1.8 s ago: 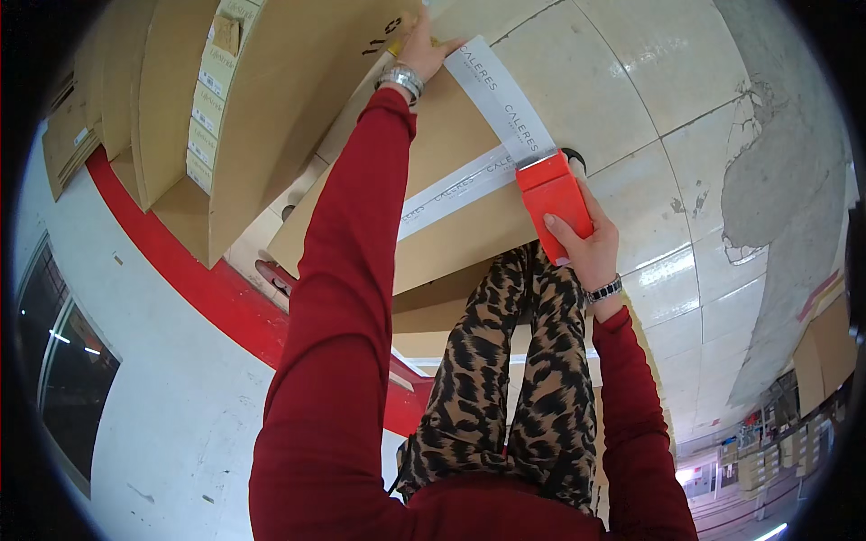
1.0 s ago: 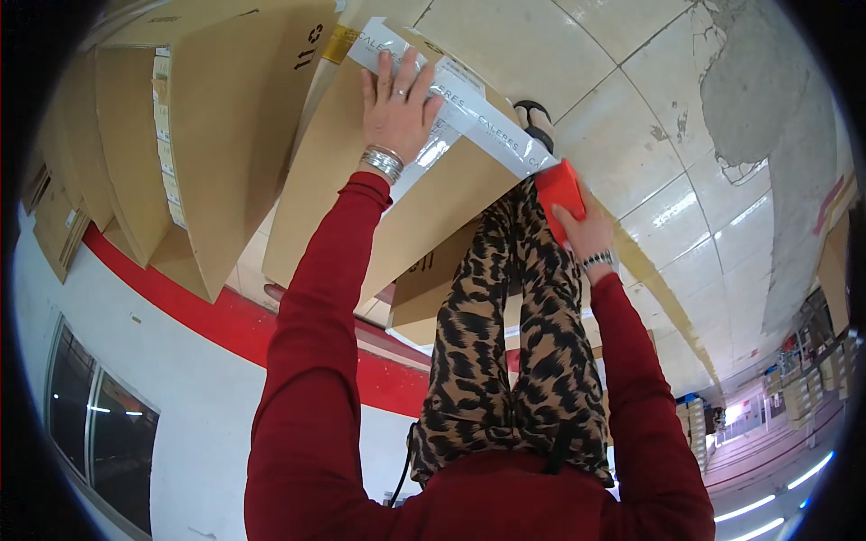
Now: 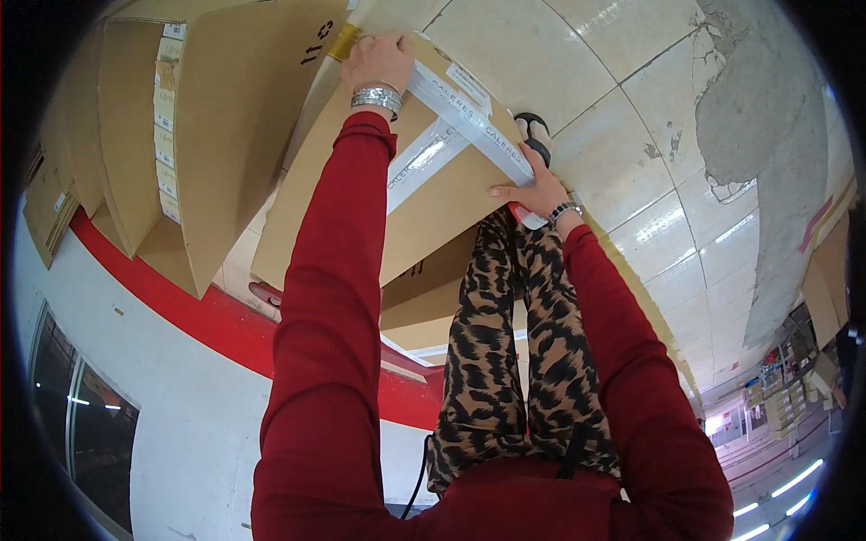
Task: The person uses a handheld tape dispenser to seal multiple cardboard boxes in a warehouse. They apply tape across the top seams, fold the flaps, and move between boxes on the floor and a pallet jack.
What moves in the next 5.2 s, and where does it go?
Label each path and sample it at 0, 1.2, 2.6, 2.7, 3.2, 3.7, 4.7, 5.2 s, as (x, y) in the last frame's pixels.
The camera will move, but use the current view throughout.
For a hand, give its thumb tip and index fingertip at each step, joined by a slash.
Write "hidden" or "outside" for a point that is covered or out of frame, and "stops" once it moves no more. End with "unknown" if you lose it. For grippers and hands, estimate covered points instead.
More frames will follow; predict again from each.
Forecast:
red handheld tape dispenser: (528, 214) (544, 212) (436, 297) (409, 329) (389, 330) (411, 300) (489, 321) (478, 283)
long taped cardboard box: (399, 183) (367, 212) (297, 238) stops
left hand: (408, 40)/(401, 40) (525, 127)/(524, 82) (352, 252)/(379, 239) (362, 264)/(396, 273) (373, 276)/(377, 270) (290, 160)/(288, 159) unknown
right hand: (499, 193)/(525, 139) (522, 183)/(553, 152) (442, 329)/(452, 269) (422, 369)/(422, 302) (398, 372)/(405, 307) (414, 330)/(423, 281) (492, 336)/(501, 300) (475, 283)/(481, 258)

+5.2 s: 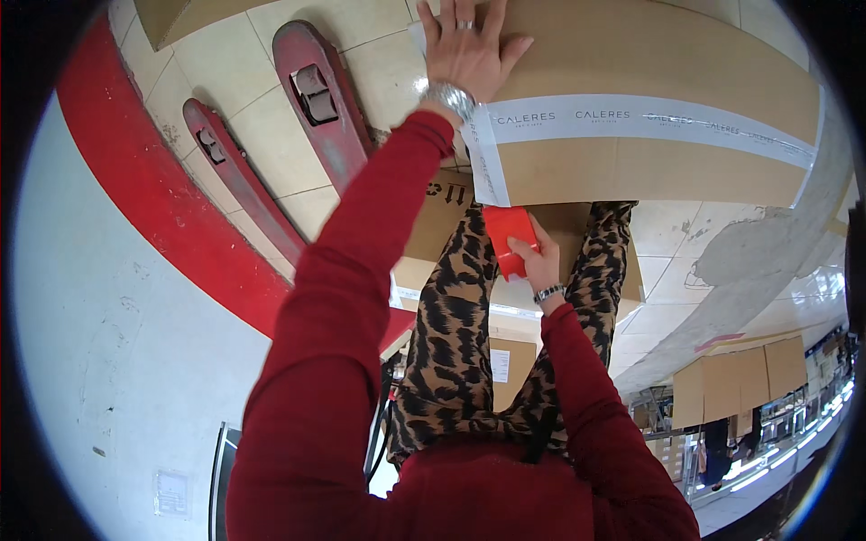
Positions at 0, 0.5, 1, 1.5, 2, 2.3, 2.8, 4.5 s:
red handheld tape dispenser: (510, 239) (604, 262) (683, 248) (803, 210) (799, 136) (765, 93) (688, 120) hidden
long taped cardboard box: (636, 111) (636, 111) (636, 111) (636, 111) (550, 95) (492, 101) (405, 128) (326, 154)
left hand: (528, 43)/outside (498, 205)/(494, 160) (400, 129)/(363, 137) (369, 115)/(382, 121) (358, 78)/(366, 78) (370, 190)/(374, 181) (320, 211)/(333, 209) (257, 21)/(288, 22)
right hand: (513, 239)/(524, 217) (616, 249)/(621, 244) (701, 235)/(707, 232) (792, 194)/(798, 191) (793, 112)/(792, 107) (750, 81)/(755, 75) (637, 100)/(660, 129) unknown

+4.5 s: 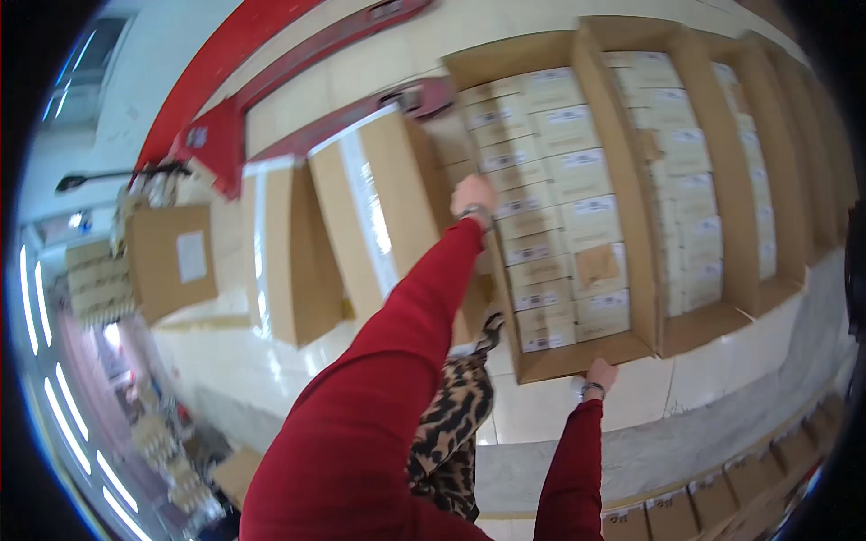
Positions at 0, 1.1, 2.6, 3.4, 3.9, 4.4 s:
red handheld tape dispenser: hidden (555, 460) hidden (540, 527) (674, 515) (656, 527)
cardboard carton of shoeboxes: (552, 210) (547, 270) (572, 385) (532, 350) (507, 344) (489, 333)
left hand: (488, 176)/(480, 189) (451, 167)/(446, 172) (336, 287)/(330, 261) (452, 393)/(447, 323) (528, 524)/(568, 495) (564, 412)/(573, 361)
right hand: (601, 351)/(604, 358) (571, 435)/(578, 429) outside/(556, 539) (510, 533)/(513, 533) (648, 517)/(652, 516) (621, 529)/(629, 527)

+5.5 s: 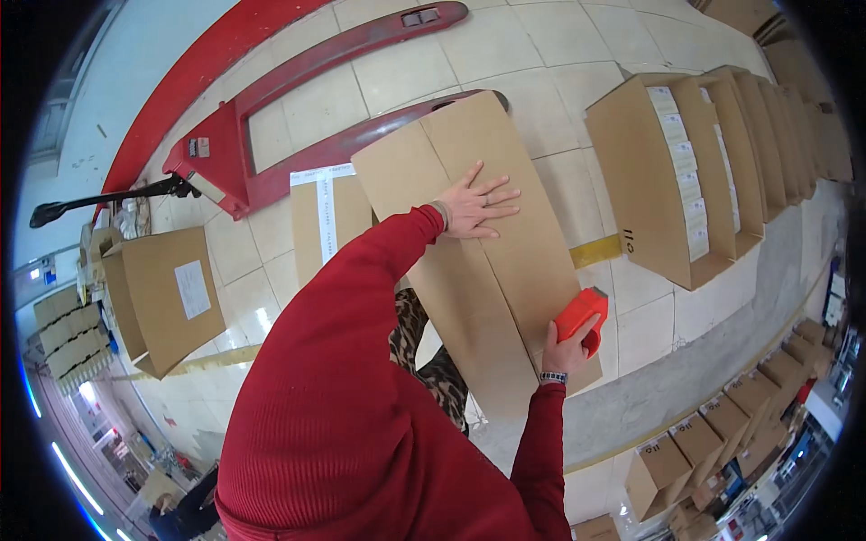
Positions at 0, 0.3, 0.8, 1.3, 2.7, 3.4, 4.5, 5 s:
red handheld tape dispenser: (582, 319) (558, 289) (469, 254) (452, 255) (457, 250) (430, 193) (524, 391) (528, 420)
right hand: (554, 326)/(601, 317) (534, 316)/(580, 293) (463, 274)/(484, 242) (453, 275)/(474, 240) (459, 268)/(476, 234) (428, 187)/(443, 173) (522, 397)/(534, 375) (528, 427)/(541, 401)

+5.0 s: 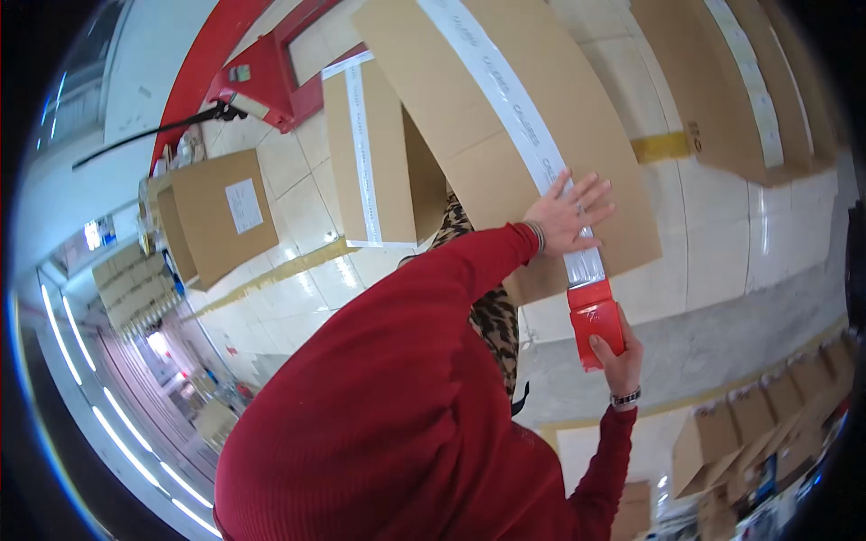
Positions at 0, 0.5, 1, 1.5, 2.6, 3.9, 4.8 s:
red handheld tape dispenser: (597, 325) (613, 364) (577, 308) (554, 375) (542, 389) (556, 330) (512, 313)
left hand: (597, 242)/(609, 204) (594, 232)/(610, 187) (573, 276)/(596, 270) (607, 292)/(611, 274) (582, 361)/(572, 368) (603, 288)/(625, 296) (594, 282)/(617, 286)
right hand: (596, 334)/(615, 302) (612, 375)/(632, 342) (563, 285)/(573, 278) (555, 378)/(567, 379) (521, 406)/(551, 399) (552, 338)/(563, 334) (507, 314)/(521, 320)

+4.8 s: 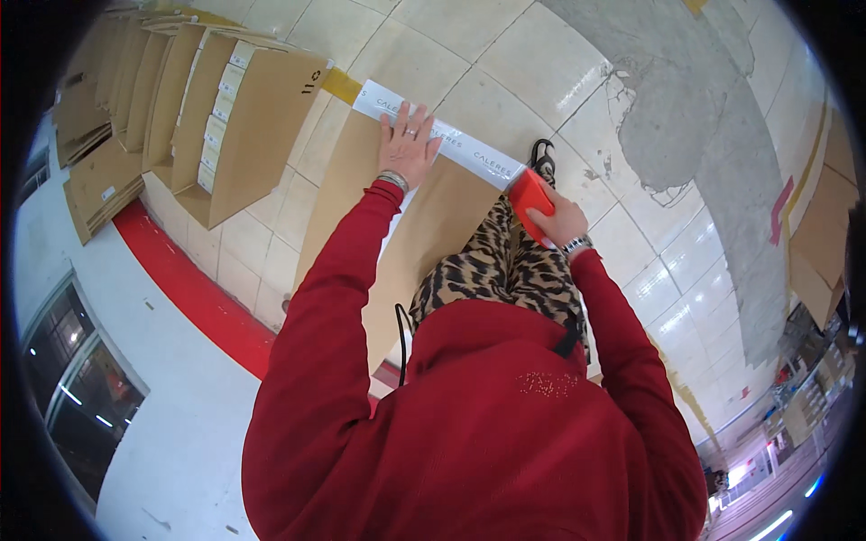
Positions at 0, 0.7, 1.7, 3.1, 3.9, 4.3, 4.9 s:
red handheld tape dispenser: (532, 204) (596, 249) (668, 270) hidden (144, 277) (196, 381) (243, 430)
left hand: (442, 146)/(431, 116) (464, 151)/(457, 138) (378, 128)/(377, 122) (378, 244)/(362, 279) (204, 317)/(200, 282) (228, 405)/(218, 392) (270, 428)/(266, 424)
right hand: (531, 214)/(541, 185) (593, 244)/(601, 237) (667, 264)/(670, 266) outside (130, 275)/(144, 284) (181, 379)/(192, 383) (227, 430)/(244, 433)

